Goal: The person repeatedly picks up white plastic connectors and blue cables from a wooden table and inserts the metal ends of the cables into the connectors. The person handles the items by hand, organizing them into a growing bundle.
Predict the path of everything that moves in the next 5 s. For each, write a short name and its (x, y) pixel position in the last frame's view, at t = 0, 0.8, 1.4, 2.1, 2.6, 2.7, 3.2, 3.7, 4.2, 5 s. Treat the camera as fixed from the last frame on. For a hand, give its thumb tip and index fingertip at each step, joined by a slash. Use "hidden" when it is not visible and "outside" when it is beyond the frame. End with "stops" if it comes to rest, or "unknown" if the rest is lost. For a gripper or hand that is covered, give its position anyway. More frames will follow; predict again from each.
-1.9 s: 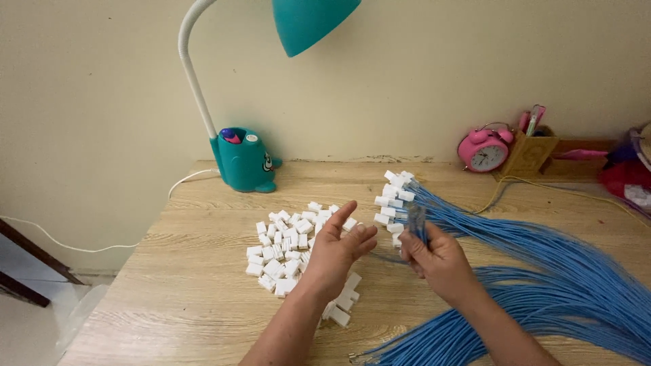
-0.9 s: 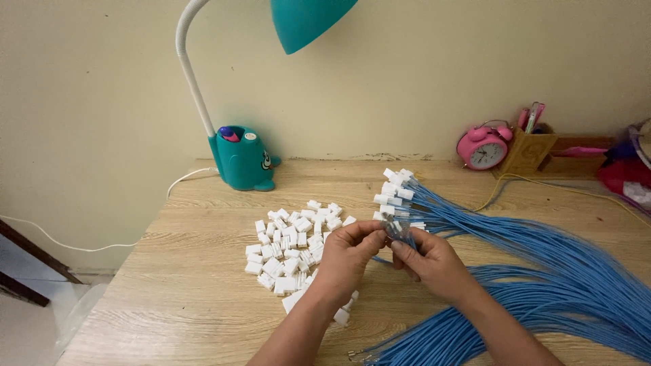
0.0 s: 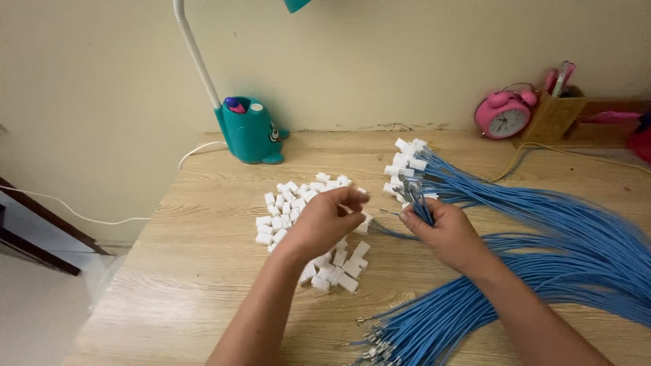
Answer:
left hand: (362, 220)/(366, 202) (366, 225)/(371, 212) (366, 218)/(369, 203) (364, 253)/(367, 241) (379, 212)/(385, 197) (381, 215)/(390, 201) (373, 208)/(379, 199) (370, 209)/(381, 197) stops

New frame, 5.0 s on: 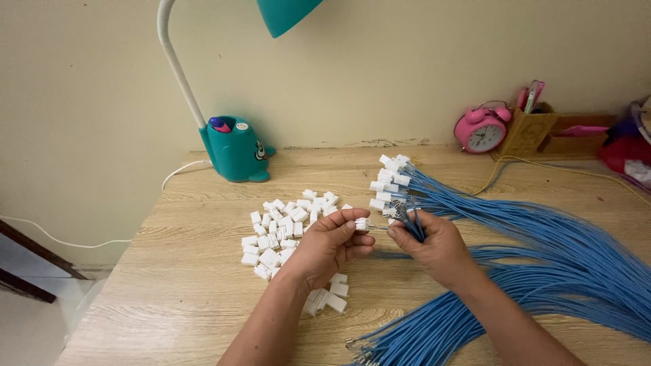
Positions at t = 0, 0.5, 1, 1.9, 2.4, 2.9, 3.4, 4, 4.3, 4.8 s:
small bunch of blue cables with metal ends: (410, 224) (408, 226) (408, 227) (400, 233) (407, 217) (399, 226) (407, 217) (408, 222) (402, 224) (399, 226)
white plastic connector: (361, 224) (362, 224) (364, 221) (376, 230) (362, 221) hidden hidden hidden hidden (353, 239)
left hand: (353, 224)/(366, 213) (354, 223)/(365, 215) (355, 220)/(365, 213) (371, 225)/(377, 220) (353, 216)/(358, 210) (381, 223)/(381, 218) (371, 219)/(375, 217) (370, 217)/(374, 219) (360, 230)/(363, 232) (348, 281)/(346, 275)
right hand: (391, 231)/(395, 230) (391, 234)/(395, 232) (389, 235)/(397, 235) (390, 235)/(397, 241) (392, 220)/(394, 232) (389, 231)/(397, 254) (393, 225)/(396, 232) (395, 228)/(397, 231) (392, 231)/(394, 238) (393, 235)/(394, 241)

